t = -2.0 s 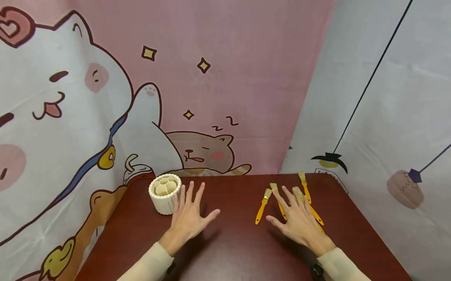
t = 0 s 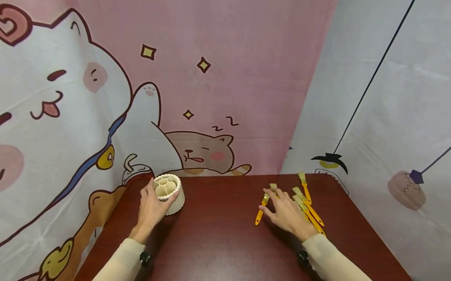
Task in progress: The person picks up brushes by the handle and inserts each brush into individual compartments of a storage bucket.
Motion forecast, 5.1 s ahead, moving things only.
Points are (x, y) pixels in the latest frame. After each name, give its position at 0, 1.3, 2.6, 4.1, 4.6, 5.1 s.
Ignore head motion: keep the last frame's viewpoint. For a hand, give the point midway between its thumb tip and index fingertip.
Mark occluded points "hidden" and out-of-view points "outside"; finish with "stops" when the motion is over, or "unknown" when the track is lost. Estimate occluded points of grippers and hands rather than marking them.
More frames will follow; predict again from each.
white ribbed storage bucket: (169, 194) (189, 202) (223, 215) (233, 218) stops
left hand: (168, 186) (190, 194) (227, 207) (236, 213) stops

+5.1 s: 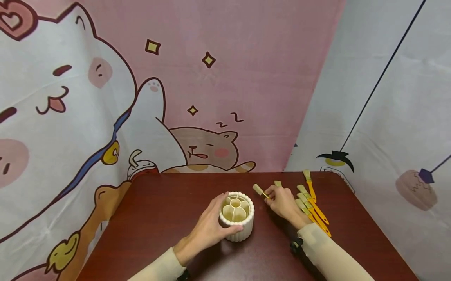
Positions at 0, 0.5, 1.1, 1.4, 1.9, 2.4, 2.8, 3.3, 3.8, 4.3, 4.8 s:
yellow-handled paintbrush: (270, 200) (268, 196) (261, 193) (258, 192) (252, 192) (247, 192) (243, 194) (239, 198) (236, 203) (237, 211) (236, 216)
right hand: (271, 198) (270, 194) (263, 190) (260, 189) (254, 189) (250, 190) (246, 192) (243, 196) (242, 199) (242, 208) (241, 216)

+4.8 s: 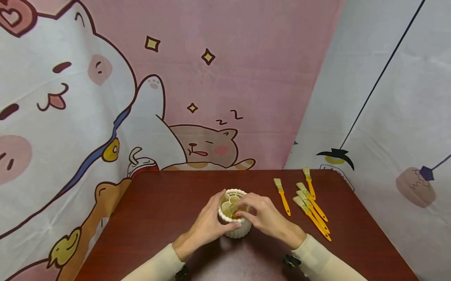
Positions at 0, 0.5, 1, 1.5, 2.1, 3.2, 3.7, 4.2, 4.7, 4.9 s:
yellow-handled paintbrush: (235, 213) (236, 214) (234, 215) (227, 218) stops
right hand: (240, 213) (242, 216) (241, 219) (246, 214) (260, 202) (270, 195) (276, 193) (281, 190) (285, 187) (285, 186)

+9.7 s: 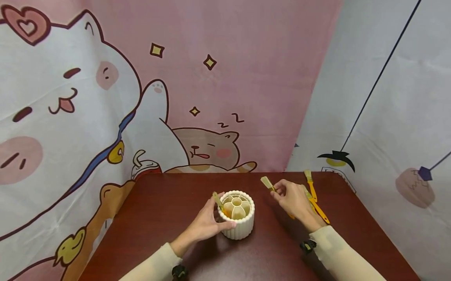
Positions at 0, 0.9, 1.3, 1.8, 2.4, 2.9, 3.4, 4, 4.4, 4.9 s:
yellow-handled paintbrush: (278, 196) (270, 195) (266, 196) (259, 195) (250, 194) (244, 197) (240, 204) (238, 211) (237, 213) (236, 215)
right hand: (279, 193) (272, 192) (268, 192) (262, 192) (256, 192) (252, 194) (248, 202) (246, 209) (245, 213) (243, 216)

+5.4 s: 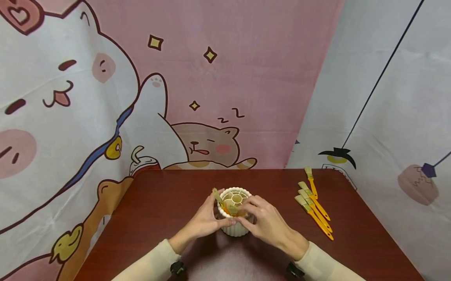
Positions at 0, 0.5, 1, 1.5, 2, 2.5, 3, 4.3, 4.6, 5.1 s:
right hand: (242, 217) (246, 215) (261, 209) (280, 203) (295, 202) (314, 207) (316, 212) (306, 210) stops

